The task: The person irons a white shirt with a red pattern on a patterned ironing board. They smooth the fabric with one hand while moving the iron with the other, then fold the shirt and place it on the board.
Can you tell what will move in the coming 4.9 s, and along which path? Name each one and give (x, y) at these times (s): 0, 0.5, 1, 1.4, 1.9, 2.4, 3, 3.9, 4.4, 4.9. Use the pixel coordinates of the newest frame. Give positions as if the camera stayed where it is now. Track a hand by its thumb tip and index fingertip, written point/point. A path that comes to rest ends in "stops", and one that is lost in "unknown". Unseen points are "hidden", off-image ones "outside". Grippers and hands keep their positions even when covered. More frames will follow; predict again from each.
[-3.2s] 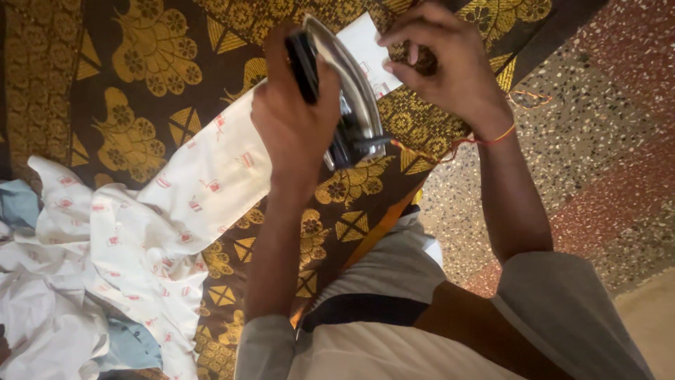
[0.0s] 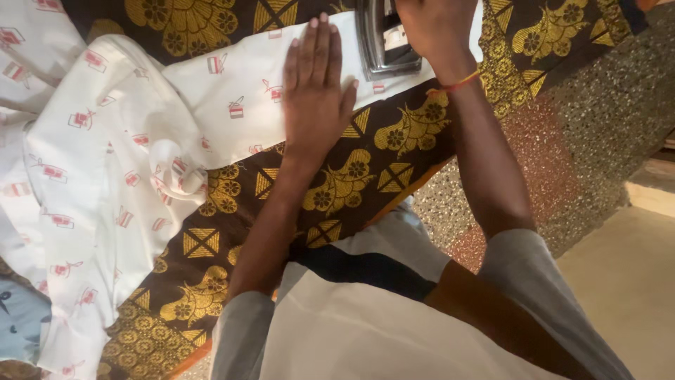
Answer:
steel iron with black handle: hidden hidden hidden (515, 90) (453, 120) (452, 119) (434, 125) (418, 123) (415, 121) (404, 123)
left hand: (355, 75)/(329, 27) (319, 74)/(295, 26) (362, 100)/(369, 59) (407, 129)/(416, 73) (417, 119)/(413, 68) (389, 119)/(393, 76) (354, 138)/(356, 88) (296, 151)/(285, 107) (229, 169)/(232, 132) (195, 175)/(196, 162)

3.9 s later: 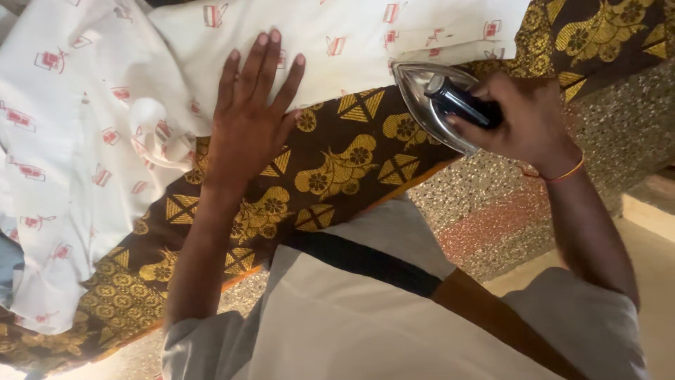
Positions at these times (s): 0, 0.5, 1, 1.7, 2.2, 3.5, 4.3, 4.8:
steel iron with black handle: (443, 101) (441, 99) (428, 99) (402, 101) (376, 104) (269, 121) (375, 117) (432, 135)
white shirt with red pattern: (148, 97) (148, 97) (148, 97) (126, 142) (133, 150) (141, 161) (148, 123) (148, 123)
left hand: (304, 110)/(300, 56) (226, 118)/(235, 74) (186, 119)/(189, 104) (179, 134)/(187, 143) (192, 136)/(191, 140) (192, 138)/(188, 134) (206, 146)/(211, 140) (257, 108)/(313, 72)
right hand: (458, 117)/(478, 99) (457, 117)/(476, 98) (444, 120)/(460, 95) (420, 119)/(433, 96) (397, 125)/(408, 90) (284, 137)/(283, 101) (381, 128)/(413, 108) (431, 141)/(460, 132)

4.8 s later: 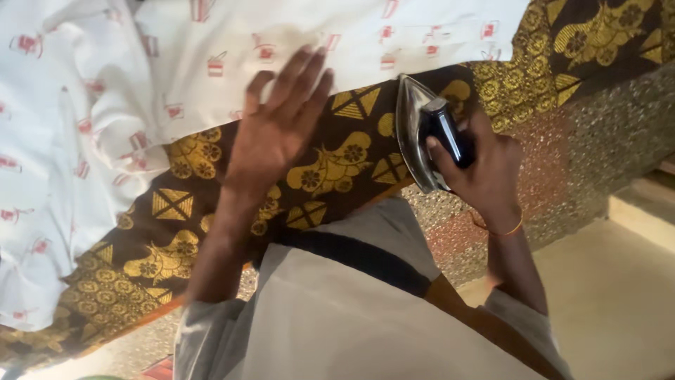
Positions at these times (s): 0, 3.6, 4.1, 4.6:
steel iron with black handle: (432, 132) (315, 124) (310, 131) (304, 128)
white shirt with red pattern: (142, 90) hidden hidden (92, 146)
right hand: (432, 137)/(459, 130) (316, 130)/(340, 117) (312, 139)/(333, 125) (305, 136)/(328, 122)

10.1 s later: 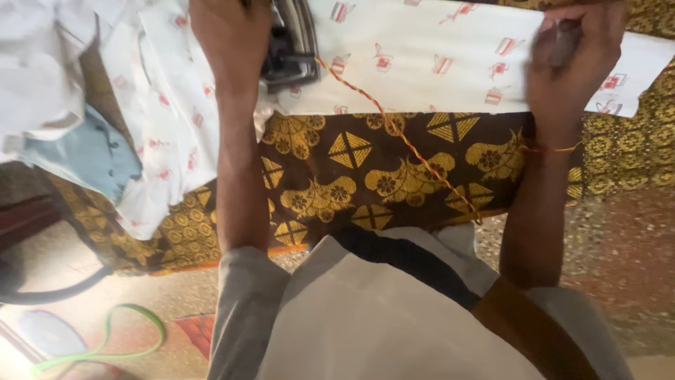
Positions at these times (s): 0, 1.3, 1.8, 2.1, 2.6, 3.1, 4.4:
steel iron with black handle: (285, 37) (363, 19) (388, 32) (407, 38) (452, 7) (443, 59) (537, 9)
left hand: outside outside outside (421, 25)/outside outside (455, 79)/(473, 41) (560, 10)/outside
right hand: (554, 24)/(555, 24) (549, 19)/(549, 21) (551, 15)/(549, 15) (635, 29)/(633, 17) (634, 75)/(650, 65) (623, 66)/(635, 59) (633, 54)/(651, 48)

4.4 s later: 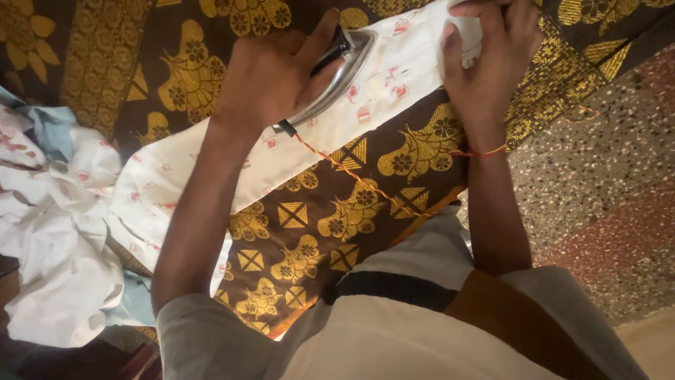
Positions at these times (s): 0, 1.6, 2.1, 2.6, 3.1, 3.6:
steel iron with black handle: (322, 76) (390, 51) (373, 15) outside (352, 32) outside
left hand: (340, 63)/(332, 15) (305, 70)/(282, 55) (295, 61)/(279, 66) (291, 46)/(274, 51) (288, 42)/(265, 49) (260, 65)/(241, 68)
right hand: (446, 31)/(460, 15) (380, 30)/outside unknown

